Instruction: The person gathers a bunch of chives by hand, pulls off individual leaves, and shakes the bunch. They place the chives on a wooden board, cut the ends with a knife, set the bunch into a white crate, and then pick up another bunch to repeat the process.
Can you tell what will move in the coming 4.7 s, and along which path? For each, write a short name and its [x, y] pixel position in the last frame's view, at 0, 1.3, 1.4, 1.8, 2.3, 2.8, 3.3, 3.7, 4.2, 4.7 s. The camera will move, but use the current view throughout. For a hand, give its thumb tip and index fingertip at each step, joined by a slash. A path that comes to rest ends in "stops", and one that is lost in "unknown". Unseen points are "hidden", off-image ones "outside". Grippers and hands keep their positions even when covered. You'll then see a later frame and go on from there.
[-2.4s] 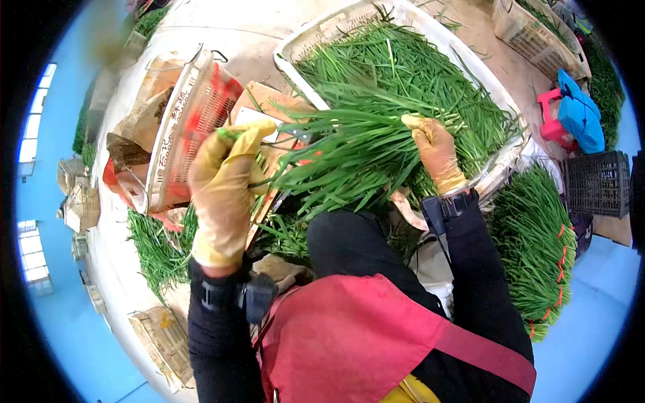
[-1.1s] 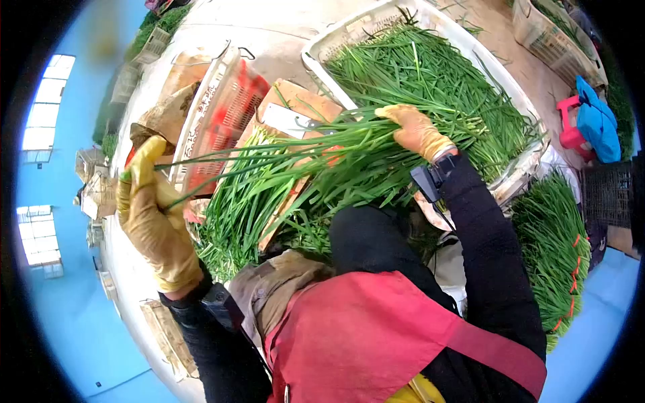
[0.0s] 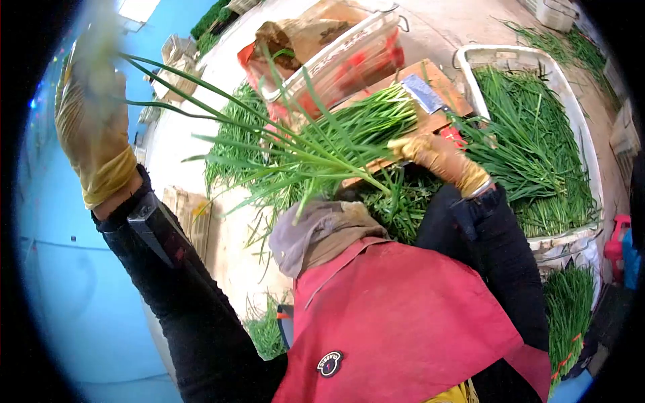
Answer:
small bunch of chive stalks: [277, 146] [206, 303] [209, 305] [227, 285] [244, 286] [239, 278] [236, 281] [222, 283] [226, 289] [220, 293]
left hand: [98, 69]/[98, 45] [115, 336]/[115, 321] [117, 331]/[116, 316] [127, 330]/[128, 319] [127, 309]/[126, 297] [127, 299]/[125, 284] [133, 310]/[131, 296] [141, 320]/[140, 308] [144, 324]/[142, 312] [147, 324]/[145, 311]
right hand: [407, 151]/[393, 146] [269, 251]/[270, 240] [279, 253]/[279, 244] [301, 151]/[301, 149] [394, 90]/[387, 94] [379, 121]/[375, 121] [290, 207]/[272, 206] [296, 215]/[295, 209] [301, 232]/[304, 225] [297, 239]/[296, 232]

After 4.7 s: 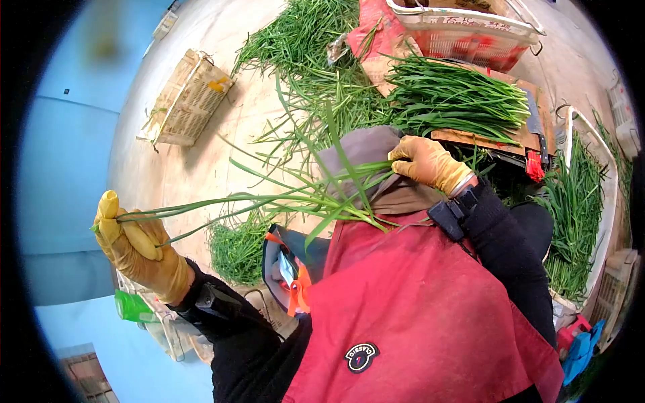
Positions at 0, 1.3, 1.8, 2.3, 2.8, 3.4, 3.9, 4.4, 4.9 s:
small bunch of chive stalks: [277, 198] [293, 178] [290, 178] [282, 195] [264, 189] [259, 190] [258, 199] [259, 202] [247, 209]
left hand: [107, 222]/[111, 194] [124, 190]/[131, 160] [119, 200]/[125, 169] [117, 182]/[130, 147] [108, 158]/[116, 127] [108, 173]/[114, 149] [118, 196]/[127, 172] [116, 204]/[126, 177] [104, 216]/[107, 186]
right hand: [397, 167]/[393, 158] [408, 164]/[395, 155] [403, 160]/[407, 160] [422, 158]/[418, 132] [361, 203]/[353, 190] [358, 198]/[358, 191] [361, 199]/[360, 193] [363, 198]/[365, 192] [340, 208]/[338, 193]

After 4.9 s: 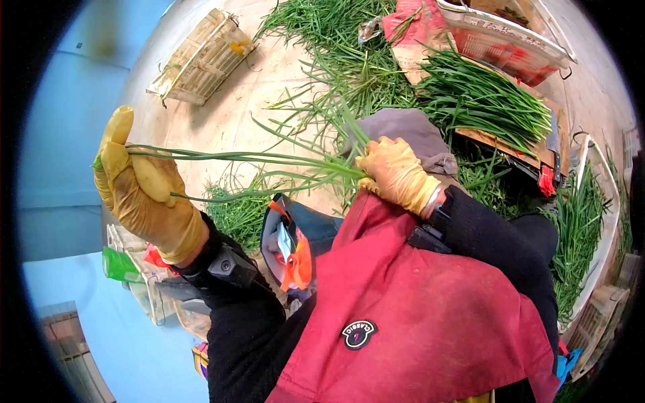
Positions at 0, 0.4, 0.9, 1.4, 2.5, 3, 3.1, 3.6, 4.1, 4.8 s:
small bunch of chive stalks: [277, 163] [277, 153] [272, 162] [259, 166] [354, 172] [378, 160] [379, 158] [432, 134] [434, 146] [430, 136]
left hand: [104, 147]/[115, 113] [107, 151]/[122, 120] [117, 162]/[129, 132] [123, 164]/[131, 147] [280, 156]/[279, 136] [395, 176]/[399, 164] [394, 167]/[398, 157] [443, 140]/[440, 139] [449, 147]/[448, 146] [449, 138]/[447, 139]
right hand: [366, 182]/[365, 167] [369, 174]/[370, 170] [371, 174]/[375, 171] [370, 173]/[374, 171] [432, 164]/[424, 153] [524, 177]/[515, 178] [515, 183]/[509, 184] [470, 198]/[468, 200] [452, 187]/[448, 176] [457, 178]/[455, 176]

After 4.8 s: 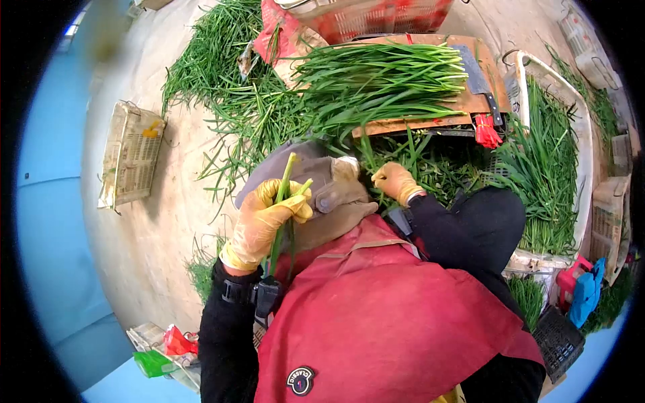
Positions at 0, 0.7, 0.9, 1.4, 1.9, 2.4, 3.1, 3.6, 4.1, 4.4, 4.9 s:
small bunch of chive stalks: [280, 207] [318, 221] [322, 219] [332, 204] [332, 194] [334, 188] [337, 214] [354, 220] [334, 225] [350, 230] [347, 217]
left hand: [300, 198]/[304, 194] [332, 239]/[338, 214] [339, 227]/[343, 209] [356, 216]/[365, 183] [346, 216]/[364, 182] [348, 208]/[359, 182] [376, 214]/[375, 188] [365, 208]/[372, 199] [327, 205]/[328, 200] [354, 226]/[353, 216] [252, 208]/[255, 176]
right hand: [377, 182]/[375, 179] [373, 224]/[365, 223] [371, 234]/[361, 228] [358, 215]/[352, 192] [372, 202]/[374, 194] [394, 215]/[383, 186] [389, 205]/[376, 182] [372, 204]/[362, 173] [391, 213]/[387, 194] [383, 212]/[373, 190] [435, 183]/[423, 177]

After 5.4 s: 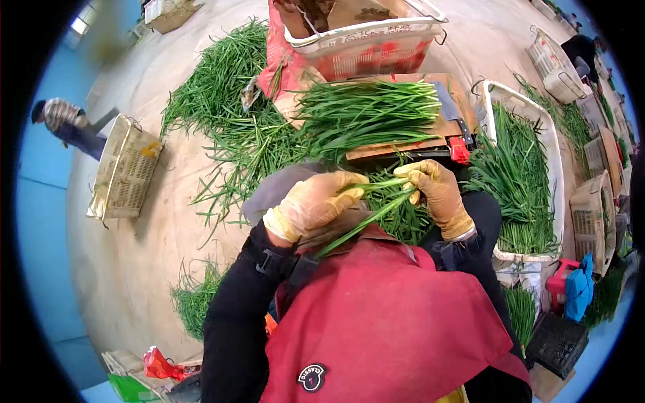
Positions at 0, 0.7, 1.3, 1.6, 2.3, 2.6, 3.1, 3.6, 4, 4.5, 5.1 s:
small bunch of chive stalks: [368, 199] [364, 199] [364, 191] [360, 192] [345, 199] [357, 203] [377, 177] [396, 156] [406, 112] [394, 106] hidden
left hand: [362, 199]/[363, 181] [372, 212]/[377, 206] [375, 202]/[379, 183] [366, 208]/[375, 177] [361, 202]/[369, 187] [370, 199]/[377, 187] [356, 191]/[357, 154] [390, 170]/[398, 143] [374, 130]/[374, 79] [379, 136]/[382, 97] [421, 154]/[437, 125]
right hand: [413, 172]/[402, 172] [401, 175]/[397, 162] [375, 192]/[368, 194] [373, 194]/[366, 195] [417, 205]/[423, 207] [407, 175]/[403, 159] [445, 151]/[436, 146] [453, 146]/[442, 141] [458, 113]/[449, 108] [439, 95]/[437, 98] [521, 157]/[522, 149]

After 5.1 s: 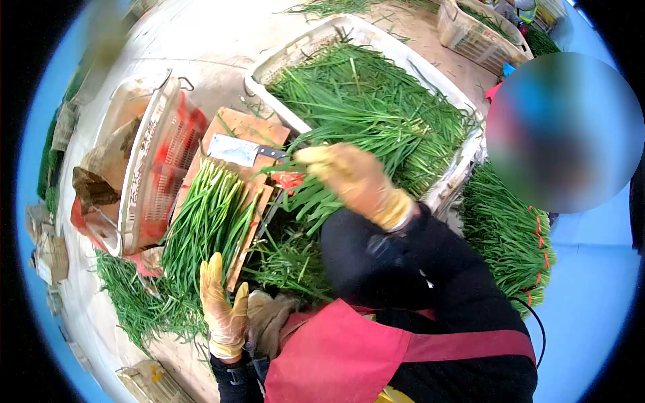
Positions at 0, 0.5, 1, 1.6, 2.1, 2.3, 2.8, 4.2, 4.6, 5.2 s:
large bunch of chives: [358, 136] [353, 155] [330, 115] [350, 107] [372, 112] [370, 109] [341, 110] [193, 341] [192, 369] [195, 350]
left hand: [242, 289]/[219, 260] [265, 274]/[245, 241] [255, 268]/[232, 238] [254, 279]/[232, 251] [245, 283]/[221, 256] [246, 276]/[226, 251] [269, 255]/[262, 229] [187, 385]/[170, 360] [200, 394]/[183, 376] [200, 378]/[190, 369]
right hand: [318, 169]/[309, 156] [403, 166]/[396, 123] [376, 145]/[364, 109] [383, 135]/[383, 118] [412, 144]/[404, 149] [409, 138]/[400, 143] [369, 142]/[353, 139] [262, 351]/[239, 340] outside/[146, 400] outside

